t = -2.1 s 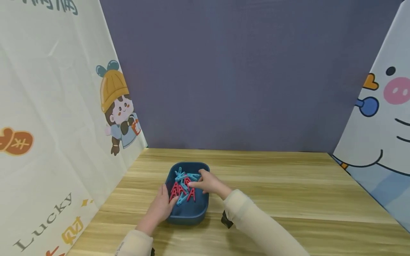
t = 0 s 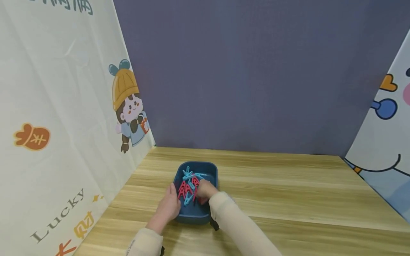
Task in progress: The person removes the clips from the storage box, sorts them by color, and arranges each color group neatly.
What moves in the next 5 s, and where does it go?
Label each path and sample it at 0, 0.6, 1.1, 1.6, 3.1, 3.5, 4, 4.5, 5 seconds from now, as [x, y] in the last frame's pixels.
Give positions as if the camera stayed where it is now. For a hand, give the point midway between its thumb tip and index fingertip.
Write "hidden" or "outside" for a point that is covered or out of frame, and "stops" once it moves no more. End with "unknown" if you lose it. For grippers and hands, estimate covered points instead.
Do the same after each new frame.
red clothes clip: [197, 196] [193, 187] [190, 182] [194, 176] [212, 167] [217, 167] [221, 167] [224, 169] [226, 171]
right hand: [199, 197] [194, 192] [191, 185] [196, 178] [215, 167] [219, 168] [224, 168] [227, 170] [229, 174]

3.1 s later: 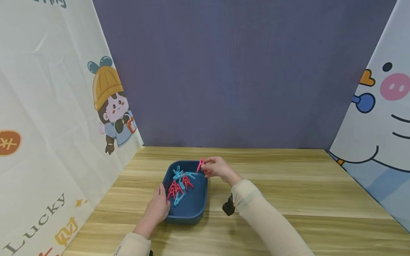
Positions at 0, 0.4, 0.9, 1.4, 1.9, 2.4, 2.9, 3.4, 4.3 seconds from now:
red clothes clip: [201, 166] [205, 165] [209, 166] [212, 167] [215, 169] [219, 173] [220, 178] [221, 182] [220, 187]
right hand: [203, 166] [207, 166] [212, 166] [215, 168] [218, 171] [221, 175] [222, 179] [223, 185] [223, 189]

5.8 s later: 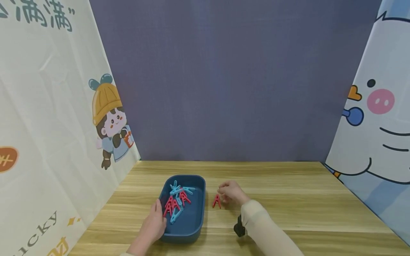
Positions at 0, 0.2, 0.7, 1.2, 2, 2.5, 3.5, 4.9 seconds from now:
right hand: [220, 191] [219, 189] [215, 185] [209, 183] [200, 184] [195, 185] [184, 183] [182, 188]

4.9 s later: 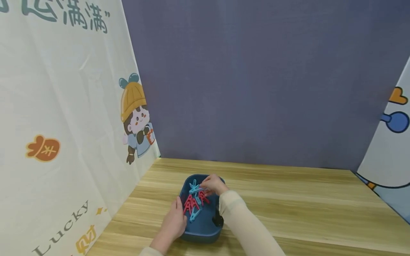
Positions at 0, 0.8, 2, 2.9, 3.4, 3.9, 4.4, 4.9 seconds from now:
red clothes clip: [204, 198] [204, 198] [201, 197] [198, 196] [196, 191] [197, 183] [203, 178] [211, 176]
right hand: [201, 187] [206, 195] [206, 199] [203, 201] [198, 191] [200, 182] [206, 178] [213, 176]

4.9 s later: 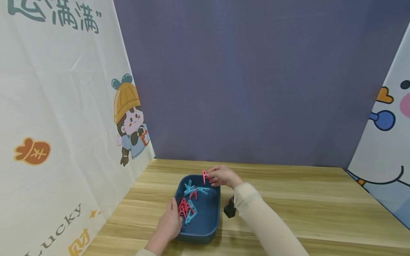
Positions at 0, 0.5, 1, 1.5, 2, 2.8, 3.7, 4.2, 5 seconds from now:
red clothes clip: [206, 176] [212, 175] [215, 174] [219, 174] [225, 176] [233, 180] [239, 188] [241, 196] [242, 201]
right hand: [208, 176] [214, 174] [218, 174] [223, 175] [228, 176] [236, 179] [243, 189] [244, 196] [244, 201]

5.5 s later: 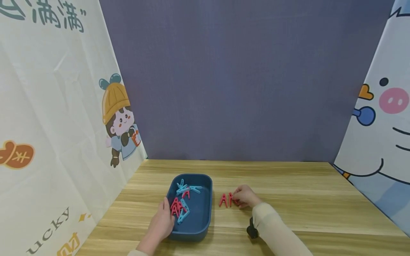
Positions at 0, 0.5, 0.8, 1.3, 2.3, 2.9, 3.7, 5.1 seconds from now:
right hand: [235, 199] [235, 200] [236, 200] [236, 201] [235, 190] [224, 183] [210, 181] [190, 181]

